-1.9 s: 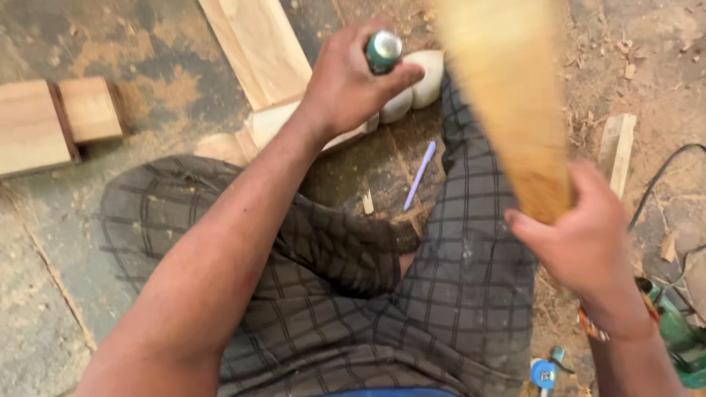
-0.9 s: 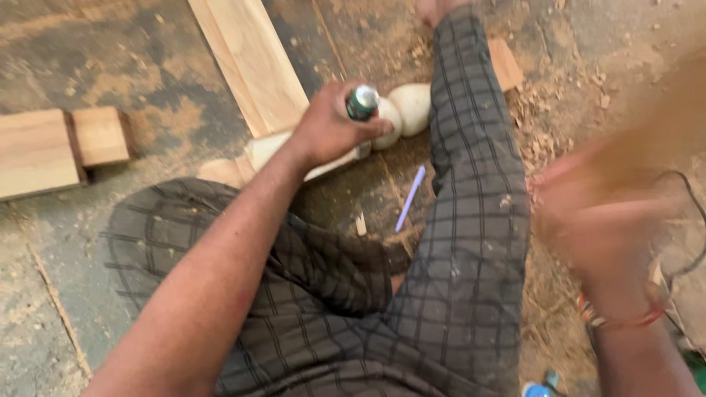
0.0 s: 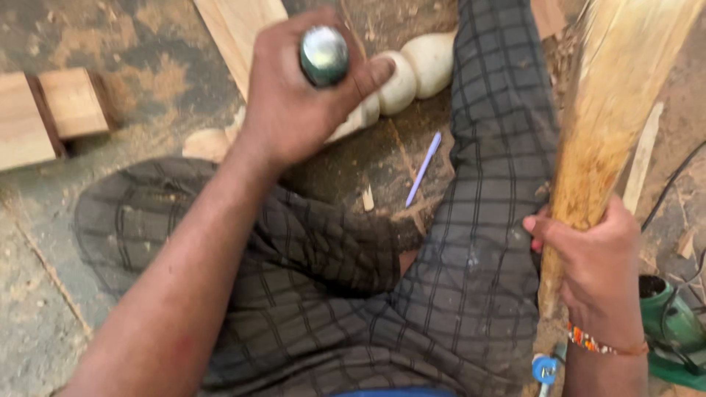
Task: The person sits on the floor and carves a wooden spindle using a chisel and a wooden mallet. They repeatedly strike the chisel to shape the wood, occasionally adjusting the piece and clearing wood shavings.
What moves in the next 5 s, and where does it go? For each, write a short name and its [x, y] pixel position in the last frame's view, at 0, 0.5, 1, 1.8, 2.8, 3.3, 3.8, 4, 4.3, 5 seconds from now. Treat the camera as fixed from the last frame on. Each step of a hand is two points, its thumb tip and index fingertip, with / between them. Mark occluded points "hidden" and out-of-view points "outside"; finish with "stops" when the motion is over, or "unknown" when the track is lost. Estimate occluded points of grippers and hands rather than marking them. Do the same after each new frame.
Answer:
green-handled chisel: [324, 57] outside outside outside outside [354, 26] outside outside outside [362, 57]
wooden mallet: [604, 121] [613, 21] outside outside [583, 9] [580, 27] [581, 19] [583, 17] [589, 51] [655, 137]
left hand: [376, 64]/[344, 77] outside outside [355, 10]/outside outside [394, 30]/[364, 36] outside/[354, 8] outside outside [395, 82]/[378, 59]
right hand: [531, 217]/[557, 194] [513, 102]/[544, 79] outside [494, 114]/[503, 81] [516, 146]/[537, 125] [515, 160]/[535, 141] [514, 150]/[535, 132] [517, 156]/[537, 140] [528, 182]/[544, 166] [530, 172]/[554, 144]

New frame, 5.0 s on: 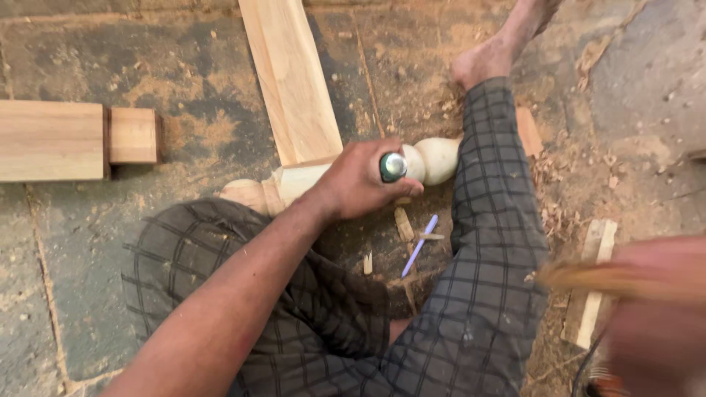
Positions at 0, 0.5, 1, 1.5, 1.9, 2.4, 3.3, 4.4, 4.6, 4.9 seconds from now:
green-handled chisel: [392, 168] [419, 154] [369, 150] [381, 183] [371, 222] [370, 169] [356, 199] [342, 140] [425, 170] [405, 156]
wooden mallet: [629, 280] [573, 165] [601, 218] [609, 344] [470, 199] [572, 183] [631, 327] [582, 207] [579, 210] [571, 231]
left hand: [417, 193]/[404, 170] [432, 175]/[418, 156] [411, 172]/[389, 170] [400, 206]/[396, 183] [399, 223]/[383, 210] [395, 194]/[380, 183] [383, 213]/[363, 202] [330, 32]/[325, 64] [459, 170]/[429, 168] [450, 173]/[422, 168]
right hand: [523, 287]/[545, 267] [513, 299]/[534, 286] [525, 307]/[545, 293] [543, 308]/[570, 288] [499, 313]/[525, 289] [512, 318]/[531, 312] [527, 308]/[549, 299] [513, 321]/[533, 304] [509, 316]/[530, 298] [508, 316]/[528, 298]

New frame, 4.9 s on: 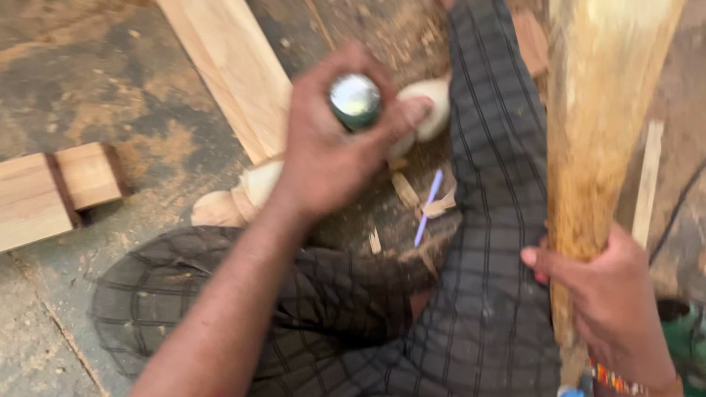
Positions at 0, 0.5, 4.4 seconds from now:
green-handled chisel: [354, 101] [320, 87] [342, 82]
wooden mallet: [596, 138] [587, 167] outside
left hand: [413, 109]/[381, 111] [385, 93]/[356, 104] [394, 100]/[365, 102]
right hand: [530, 254]/[553, 228] [525, 246]/[551, 218] [633, 241]/[678, 192]

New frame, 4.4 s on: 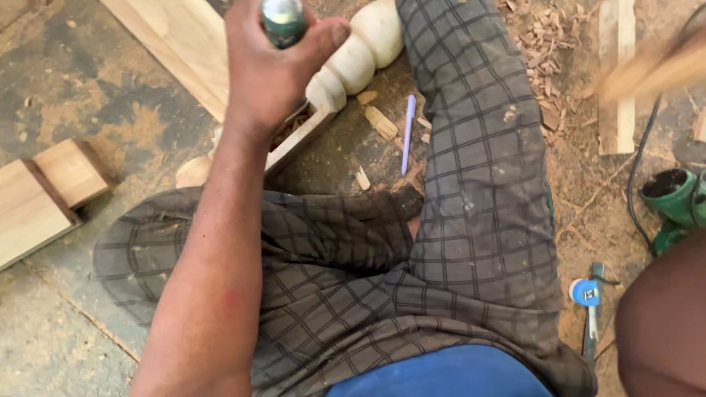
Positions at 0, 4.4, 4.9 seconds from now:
wooden mallet: [656, 68] [494, 107] [267, 60]
right hand: [584, 89]/[621, 31] [491, 185]/[503, 136] [460, 144]/[471, 115]

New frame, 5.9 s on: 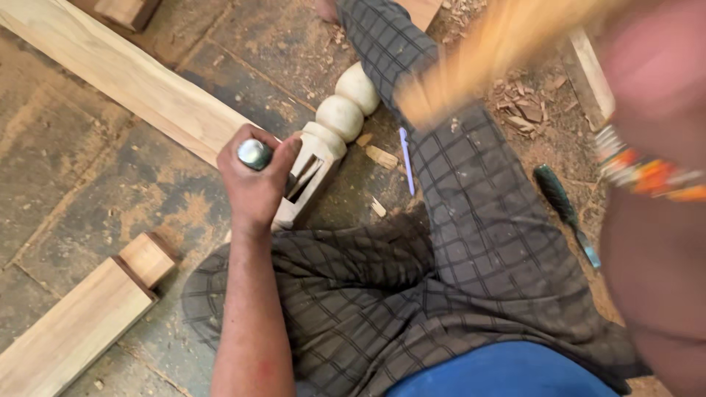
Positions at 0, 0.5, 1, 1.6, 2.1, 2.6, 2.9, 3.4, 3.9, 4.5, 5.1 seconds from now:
green-handled chisel: [254, 156] [256, 155] [267, 150] [278, 146] [286, 147] [344, 157] [252, 139] [293, 134] [304, 135] [314, 137] [312, 127]
wooden mallet: [496, 50] [504, 38] [292, 136] [322, 96] outside [419, 146] [412, 136] [458, 57] [341, 104] [363, 95] [383, 76]
left hand: [295, 137]/[278, 153] [296, 143]/[279, 154] [299, 143]/[284, 130] [310, 143]/[294, 145] [317, 151]/[297, 144] [352, 155]/[344, 152] [297, 117]/[279, 131] [333, 125]/[313, 136] [341, 123]/[325, 117] [351, 137]/[331, 114] [346, 136]/[318, 100]
right hand: [582, 51]/outside [451, 157]/[452, 105] [428, 177]/[419, 144] [437, 154]/[436, 121] [456, 100]/[448, 58] [451, 216]/[451, 199] [443, 214]/[443, 194] [467, 197]/[472, 179] [490, 150]/[483, 107] [501, 137]/[496, 107] [494, 144]/[483, 101]

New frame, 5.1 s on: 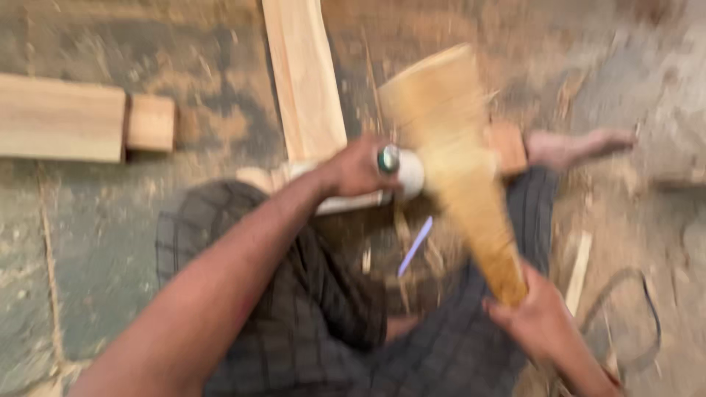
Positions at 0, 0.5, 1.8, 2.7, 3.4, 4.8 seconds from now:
green-handled chisel: [387, 160] [419, 173] [404, 154] [387, 162] [348, 142] [361, 166]
wooden mallet: [461, 176] [449, 227] [476, 151] [421, 292] [416, 297] [468, 199]
left hand: [404, 189]/[410, 147] [427, 190]/[426, 170] [417, 183]/[417, 149] [414, 183]/[396, 174] [392, 153]/[371, 156] [398, 187]/[385, 176]
right hand: [494, 294]/[511, 258] [434, 309]/[443, 293] [508, 279]/[529, 255] [410, 395]/[421, 356] outside/[417, 364] [470, 309]/[526, 242]

